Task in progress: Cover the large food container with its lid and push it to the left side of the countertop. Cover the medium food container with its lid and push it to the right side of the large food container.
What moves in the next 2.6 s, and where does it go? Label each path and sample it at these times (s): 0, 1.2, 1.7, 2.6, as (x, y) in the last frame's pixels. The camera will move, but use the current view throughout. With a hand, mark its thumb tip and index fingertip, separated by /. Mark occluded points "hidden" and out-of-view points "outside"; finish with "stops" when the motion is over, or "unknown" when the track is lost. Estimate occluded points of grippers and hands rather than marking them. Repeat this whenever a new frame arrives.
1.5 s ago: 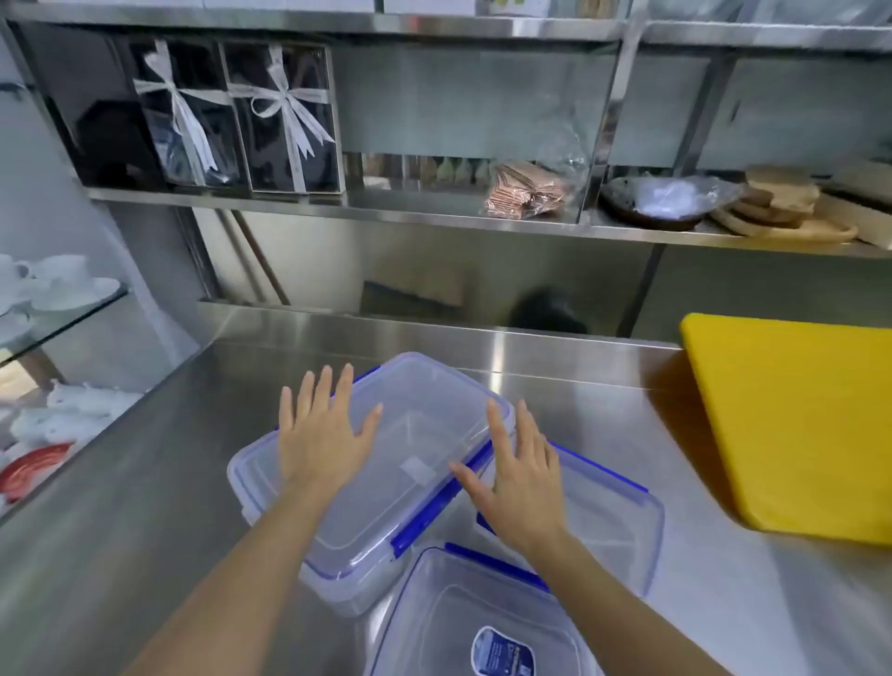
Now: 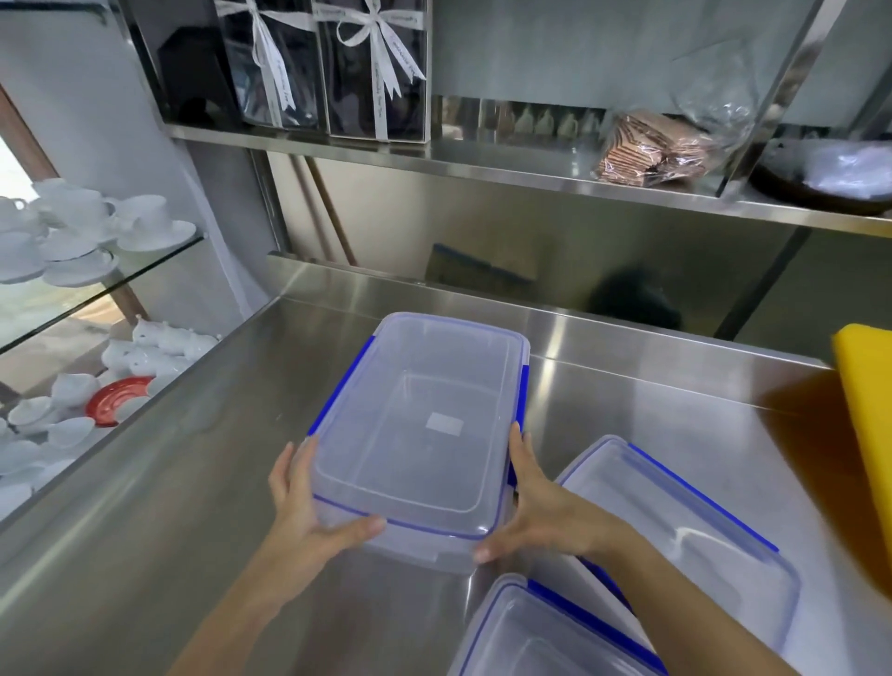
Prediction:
large clear container with blue-clip lid: (420, 432) (410, 375) stops
plain smaller clear container with blue-clip lid: (675, 546) (675, 546) (647, 536) (598, 451)
left hand: (381, 525)/(320, 430) (540, 482)/(510, 457) (590, 513)/(572, 526) (590, 521)/(572, 495)
right hand: (465, 555)/(508, 409) (602, 464)/(620, 413) (657, 489)/(688, 488) (631, 544)/(640, 454)

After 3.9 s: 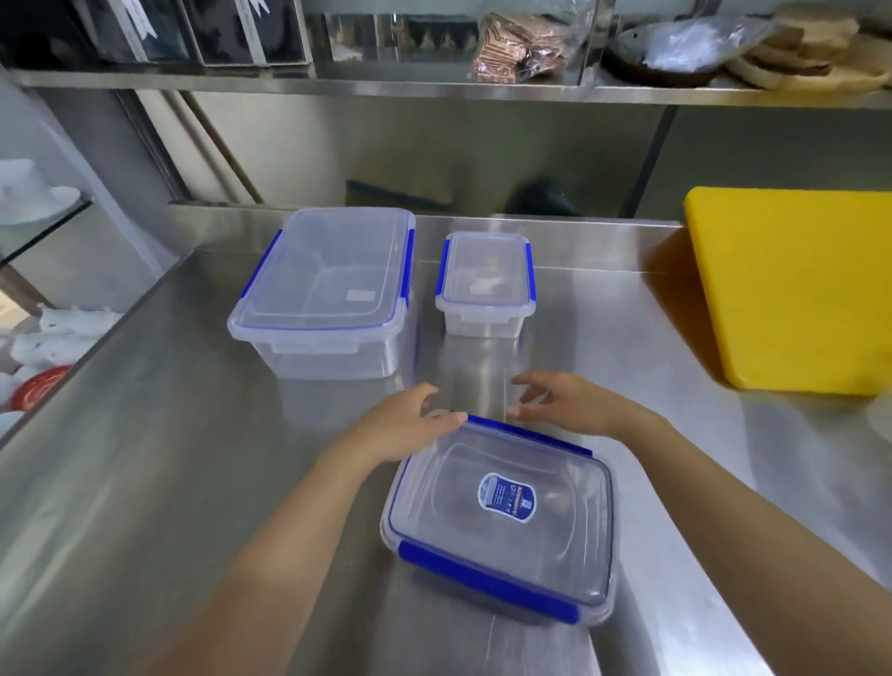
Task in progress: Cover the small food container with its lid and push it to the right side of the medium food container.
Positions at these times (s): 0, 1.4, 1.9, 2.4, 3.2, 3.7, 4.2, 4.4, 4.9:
plain smaller clear container with blue-clip lid: (485, 279) (485, 279) (485, 279) (485, 279) (485, 279) (492, 265) (485, 257) (405, 251) (498, 248)
clear lidded container with blue label: (503, 510) (613, 405) (642, 279) (628, 238) (679, 240) (653, 222) stops
left hand: (466, 412)/(438, 385) (574, 474)/(544, 398) (593, 391)/(579, 325) (600, 343)/(576, 281) (651, 339)/(636, 280) (506, 283)/(475, 257) (507, 283)/(472, 257) (428, 276)/(393, 250) (374, 279)/(344, 256)
right hand: (504, 409)/(508, 379) (617, 482)/(624, 397) (645, 358)/(651, 323) (636, 313)/(646, 283) (693, 326)/(709, 289) (527, 300)/(539, 261) (510, 299)/(512, 269) (433, 297)/(439, 261) (360, 357)/(383, 279)

